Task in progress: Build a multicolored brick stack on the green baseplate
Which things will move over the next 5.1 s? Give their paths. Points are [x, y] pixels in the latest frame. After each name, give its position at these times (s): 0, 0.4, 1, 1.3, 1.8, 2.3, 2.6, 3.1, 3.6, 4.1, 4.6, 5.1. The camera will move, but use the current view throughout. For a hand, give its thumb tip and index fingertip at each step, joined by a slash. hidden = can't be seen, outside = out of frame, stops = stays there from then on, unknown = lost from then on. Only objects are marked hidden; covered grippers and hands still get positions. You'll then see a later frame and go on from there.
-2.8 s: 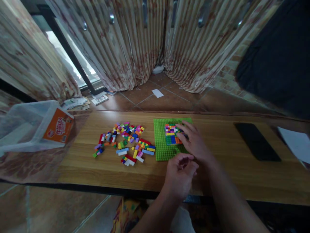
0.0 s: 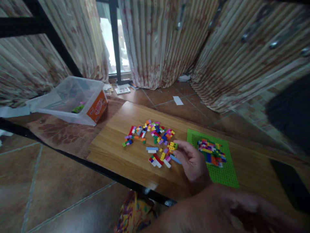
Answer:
small lime green brick: [173, 148] [205, 156] [214, 161] [230, 162] [232, 165] [223, 163] [222, 161] [223, 157] stops
small yellow brick: [171, 145] [201, 153] [211, 158] [193, 148] hidden hidden hidden hidden hidden hidden hidden hidden
left hand: outside/[274, 230] [205, 156]/[201, 152] [214, 159]/[207, 157] [194, 150]/[190, 150] [163, 145]/[159, 143] [163, 145]/[158, 142] [163, 145]/[158, 142] [163, 145]/[158, 143] [163, 145]/[159, 144] [164, 146]/[158, 144] [163, 147]/[159, 144] [158, 146]/[158, 143]
right hand: [175, 152]/[174, 144] [200, 160]/[200, 152] [211, 164]/[208, 157] [232, 164]/[226, 155] [230, 169]/[229, 164] [221, 165]/[218, 160] [222, 163]/[220, 156] [218, 162]/[219, 155] [223, 159]/[222, 156] [218, 158]/[217, 157] [221, 158]/[218, 158] [236, 157]/[230, 157]

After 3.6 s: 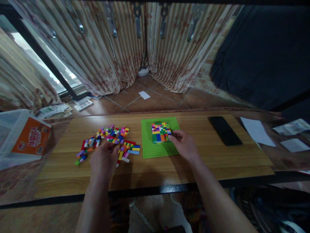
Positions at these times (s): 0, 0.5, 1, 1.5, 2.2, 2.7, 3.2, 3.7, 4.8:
small yellow brick: hidden hidden hidden hidden hidden [151, 155] hidden hidden [100, 135]
left hand: [118, 147]/[116, 147] [118, 147]/[115, 147] [118, 149]/[116, 148] [113, 150]/[115, 146] [137, 142]/[141, 140] [154, 142]/[161, 138] [150, 143]/[157, 139] [149, 142]/[157, 139] [101, 138]/[104, 134]

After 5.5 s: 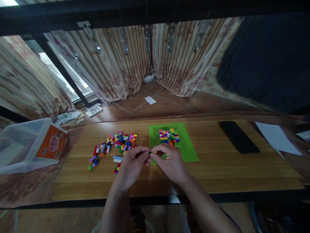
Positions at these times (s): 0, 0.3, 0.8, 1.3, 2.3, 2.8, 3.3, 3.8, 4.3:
small dark green brick: [150, 153] [158, 147] [164, 145] [164, 145] [163, 146] [164, 146] [163, 147] [174, 146] [174, 145]
left hand: [151, 152]/[152, 153] [159, 149]/[157, 145] [164, 148]/[163, 145] [164, 149]/[162, 145] [165, 149]/[161, 145] [166, 149]/[164, 146] [164, 149]/[163, 146] [160, 148]/[159, 144] [160, 148]/[159, 144]
right hand: [153, 154]/[151, 155] [163, 145]/[162, 145] [166, 146]/[163, 144] [165, 146]/[165, 144] [166, 147]/[166, 147] [166, 148]/[165, 149] [166, 150]/[165, 147] [176, 148]/[175, 146] [177, 147]/[175, 144]

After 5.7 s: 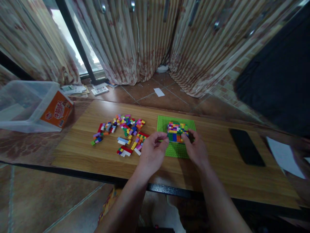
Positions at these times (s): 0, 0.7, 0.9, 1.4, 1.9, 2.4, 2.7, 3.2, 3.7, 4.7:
small yellow brick: hidden hidden hidden hidden hidden hidden [174, 170] [168, 168] hidden hidden
small orange and purple brick piece: hidden hidden hidden hidden hidden hidden hidden hidden [149, 134] [159, 135]
left hand: [168, 140]/[169, 137] [171, 142]/[171, 140] [173, 142]/[173, 139] [182, 147]/[182, 145] [188, 144]/[195, 151] [202, 169]/[207, 170] [187, 158]/[194, 167] [180, 153]/[185, 166] [171, 149]/[178, 154] [160, 136]/[161, 134]
right hand: [182, 135]/[187, 130] [182, 134]/[185, 129] [194, 129]/[189, 130] [187, 132]/[186, 130] [193, 126]/[189, 125] [144, 148]/[139, 148] [140, 143]/[136, 139] [138, 141]/[136, 140] [154, 133]/[150, 130] [164, 138]/[162, 142]

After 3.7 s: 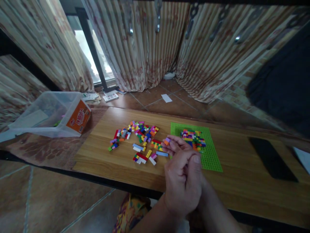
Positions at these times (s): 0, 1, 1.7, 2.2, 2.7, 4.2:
small orange and purple brick piece: [166, 141] [177, 143] [185, 152] [208, 147] [205, 147] [205, 147]
left hand: [196, 159]/[204, 165] [178, 144]/[178, 142] [184, 149]/[182, 142] [187, 151]/[188, 147] [189, 152]/[189, 149] [194, 158]/[195, 154]
right hand: [173, 141]/[166, 137] [183, 146]/[180, 150] [188, 155]/[183, 150] [208, 149]/[206, 148] [206, 148]/[206, 154] [209, 144]/[204, 148]

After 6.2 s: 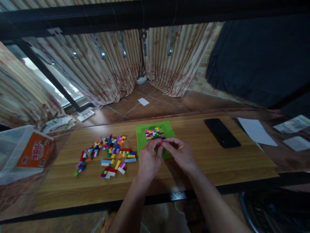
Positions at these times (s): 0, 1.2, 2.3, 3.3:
left hand: [161, 146]/[164, 143] [150, 147]/[148, 141] [149, 152]/[148, 142] [142, 188]/[147, 174]
right hand: [164, 143]/[163, 143] [167, 138]/[165, 144] [174, 131]/[171, 140] outside

